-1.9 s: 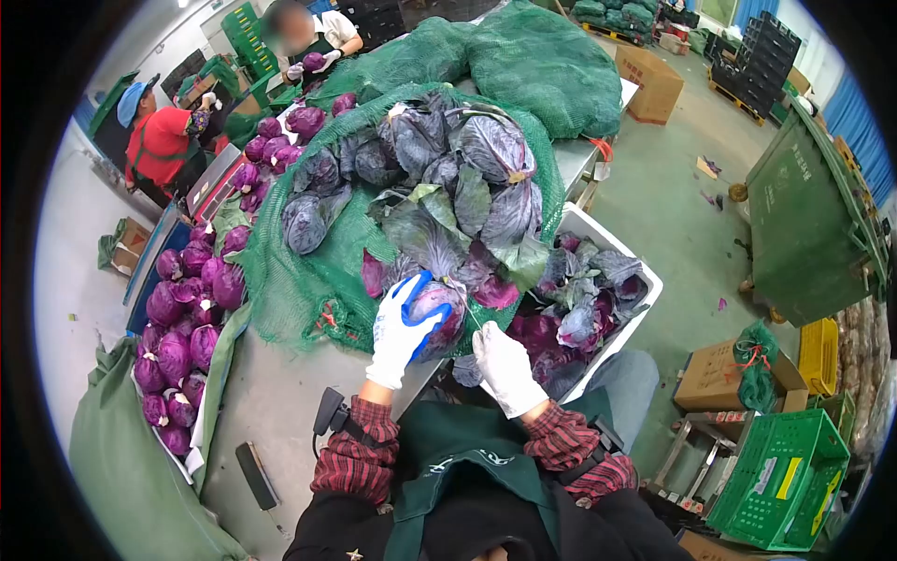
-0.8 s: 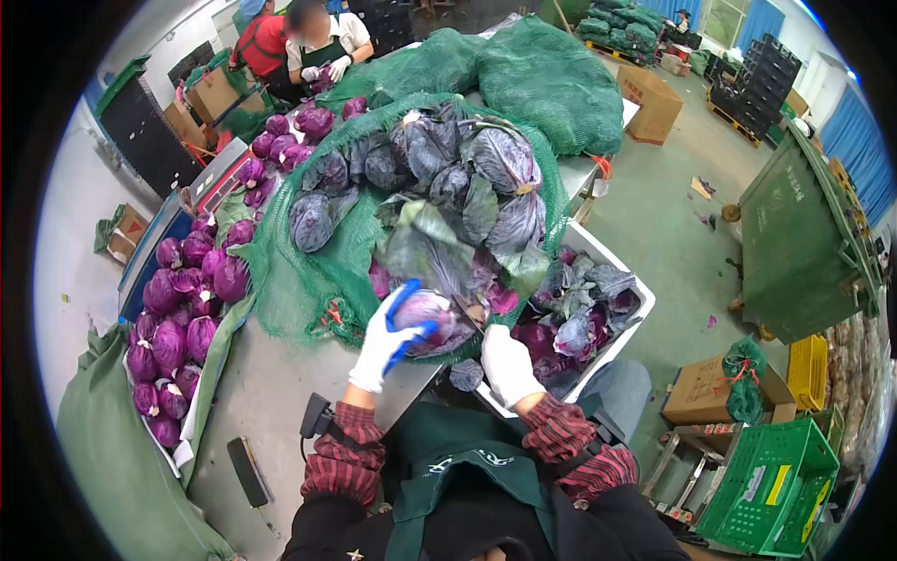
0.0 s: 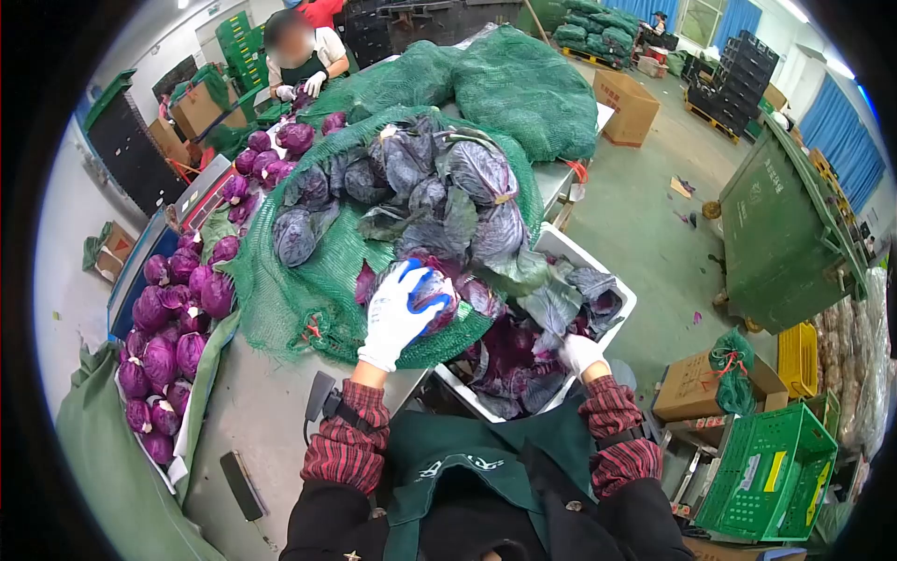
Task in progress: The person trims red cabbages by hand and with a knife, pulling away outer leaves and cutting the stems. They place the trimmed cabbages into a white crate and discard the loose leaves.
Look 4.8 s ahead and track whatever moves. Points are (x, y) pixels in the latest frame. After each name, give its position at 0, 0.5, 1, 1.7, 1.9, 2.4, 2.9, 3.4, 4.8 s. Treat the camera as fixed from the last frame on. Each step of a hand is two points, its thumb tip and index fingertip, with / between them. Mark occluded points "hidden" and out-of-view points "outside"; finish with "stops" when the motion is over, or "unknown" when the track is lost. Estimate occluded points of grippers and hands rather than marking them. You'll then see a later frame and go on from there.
red cabbage: (425, 296) (402, 315) (393, 315) (405, 328) (400, 333) (397, 336) (397, 324) (400, 316) (408, 318)
curved knife with wooden handle: (460, 323) (468, 323) (445, 330) (435, 283) (474, 269) (444, 291) (424, 300) (428, 322) (435, 291)
cabbage stem with grey-green outer leaves: (549, 300) (549, 333) stops
left hand: (437, 306)/(425, 266) (401, 308)/(384, 289) (385, 302)/(377, 279) (407, 337)/(386, 304) (407, 341)/(384, 309) (399, 348)/(379, 310) (397, 314)/(386, 292) (389, 298)/(386, 283) (404, 310)/(394, 292)
right hand: (563, 349)/(567, 351) (487, 349)/(484, 345) (449, 337)/(461, 344) (435, 293)/(442, 294) (462, 283)/(474, 288) (448, 309)/(450, 303) (414, 329)/(425, 293) (438, 352)/(450, 318) (422, 321)/(440, 294)

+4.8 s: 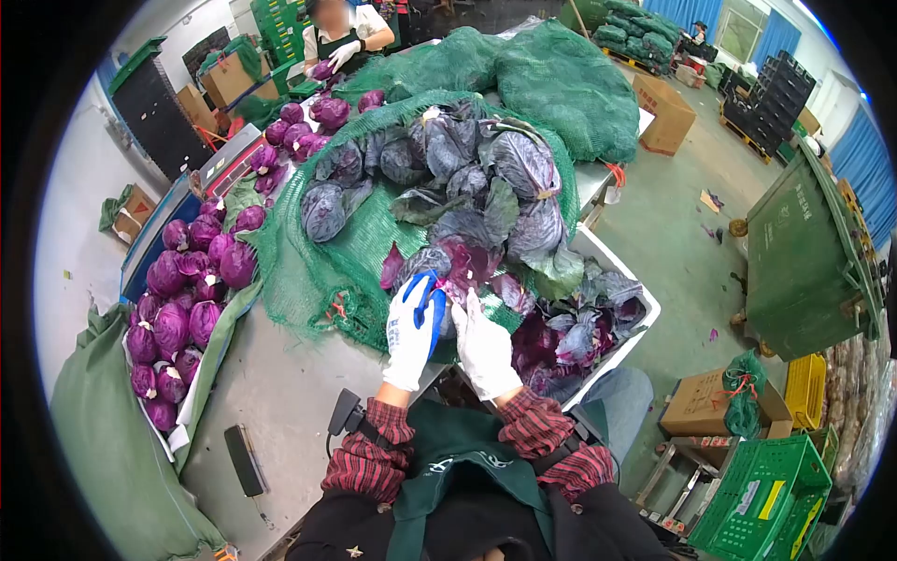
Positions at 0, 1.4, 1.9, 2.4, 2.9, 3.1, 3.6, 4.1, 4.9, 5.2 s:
red cabbage: (439, 307) (450, 311) (436, 307) (434, 309) (418, 318) (415, 321) (434, 315) (436, 318) (435, 305) (429, 309)
curved knife with wooden handle: (469, 282) hidden hidden hidden hidden (517, 273) (493, 285) (465, 299) (463, 278) (449, 292)
left hand: (437, 298)/(427, 279) (462, 311)/(438, 281) (449, 307)/(426, 282) (444, 311)/(424, 286) (414, 311)/(404, 288) (417, 318)/(401, 288) (441, 324)/(431, 277) (439, 335)/(420, 289) (441, 316)/(428, 264) (448, 309)/(438, 260)
right hand: (454, 312)/(474, 285) (494, 287)/(484, 303) (462, 307)/(464, 288) (454, 311)/(460, 291) (444, 312)/(441, 313) (488, 298)/(503, 287) (462, 302)/(472, 302) (450, 332)/(458, 332) (449, 306)/(458, 287) (456, 309)/(461, 299)

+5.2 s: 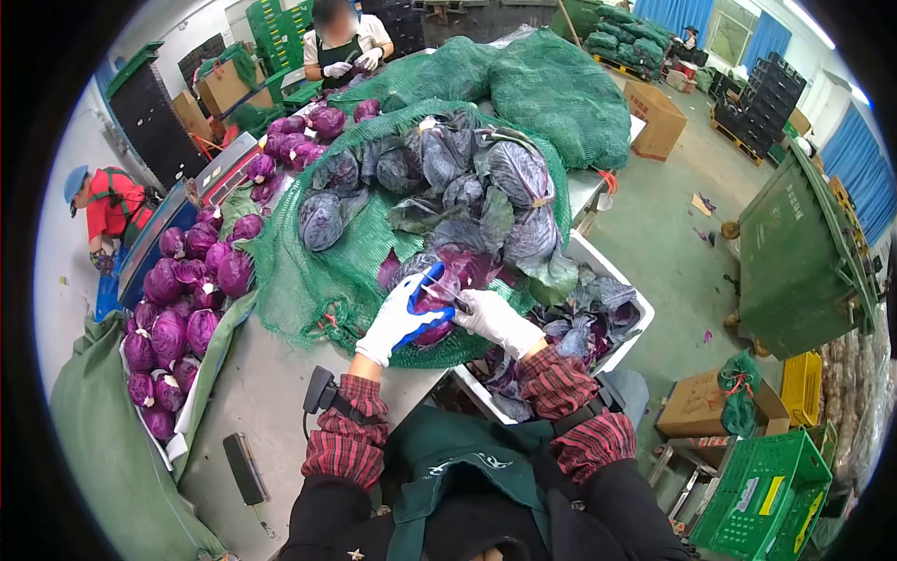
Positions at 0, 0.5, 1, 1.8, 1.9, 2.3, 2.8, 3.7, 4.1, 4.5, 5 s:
red cabbage: (428, 316) (423, 330) (406, 343) (421, 320) (422, 320) (435, 323) (432, 331) (434, 324) (435, 339) (411, 334) (392, 333)
curved knife with wooden handle: (447, 299) (491, 278) (434, 309) (485, 275) (473, 283) (452, 297) (479, 281) hidden hidden hidden (490, 317)
large purple cabbage leaf: (446, 285) (466, 287) (481, 289) stops
left hand: (447, 315)/(435, 267) (429, 353)/(413, 302) (422, 374)/(398, 320) (437, 341)/(413, 291) (438, 340)/(414, 290) (451, 349)/(437, 293) (446, 359)/(431, 300) (391, 302)/(432, 294) (405, 314)/(427, 291) (370, 316)/(423, 296) (388, 334)/(413, 315)
right hand: (454, 315)/(458, 306) (479, 293)/(480, 301) (425, 332)/(429, 337) (468, 301)/(471, 299) (455, 310)/(461, 300) (459, 326)/(469, 327) (463, 305)/(477, 290) (492, 332)/(504, 301) (481, 324)/(484, 316) (554, 303)/(577, 281) (460, 340)/(455, 353)

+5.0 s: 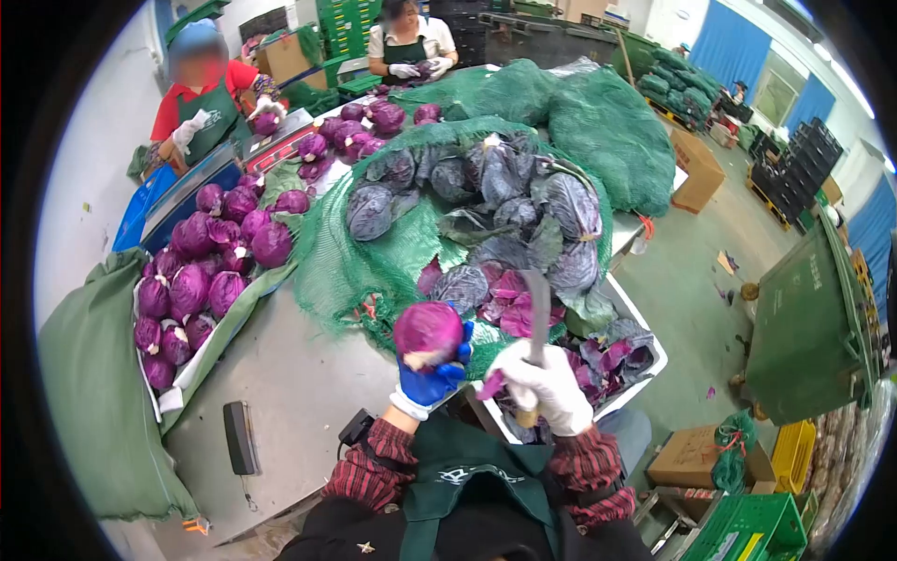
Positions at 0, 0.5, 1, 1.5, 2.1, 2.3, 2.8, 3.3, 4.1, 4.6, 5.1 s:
red cabbage: (428, 335) (432, 328) (458, 323) (457, 331) (465, 330) (451, 320) (454, 326) (451, 328) (456, 323) (384, 308) (223, 210)
curved knife with wooden handle: (537, 337) (488, 311) (486, 322) (520, 291) (493, 301) (494, 300) (496, 299) (464, 314) (488, 315) (518, 284) (387, 326)
left hand: (423, 336)/(451, 322) (402, 318)/(431, 302) (470, 348)/(451, 292) (465, 360)/(450, 304) (467, 361)/(456, 300) (462, 344)/(433, 291) (459, 352)/(440, 296) (461, 340)/(445, 293) (460, 340)/(427, 289) (337, 292)/(385, 281) (213, 220)/(231, 211)
right hand: (505, 353)/(497, 365) (448, 332)/(464, 306) (483, 329)/(495, 308) (519, 295)/(517, 311) (502, 307)/(497, 304) (510, 312)/(521, 297) (497, 315)/(488, 316) (464, 332)/(471, 340) (469, 335)/(473, 336) (507, 310)/(529, 285) (390, 331)/(408, 324)

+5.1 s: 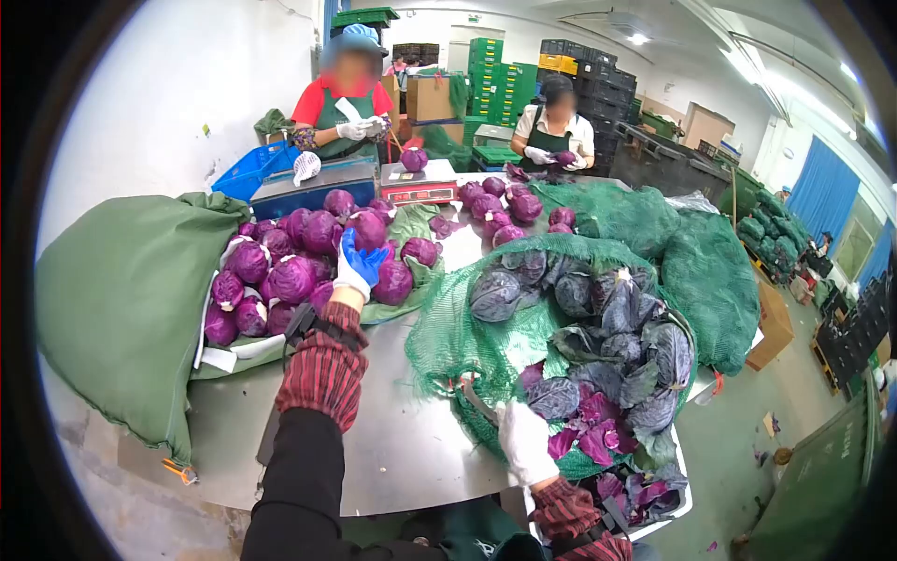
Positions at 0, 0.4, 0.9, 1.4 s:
red cabbage: (364, 230) (393, 234) stops
curved knife with wooden handle: (482, 407) (499, 422) stops
left hand: (352, 234)/(369, 233) (460, 492)/(474, 474) (464, 487)/(473, 465) (630, 551)/(635, 535)
right hand: (490, 414)/(508, 414) (494, 480)/(492, 465) (480, 485)/(484, 462) (606, 518)/(599, 521)

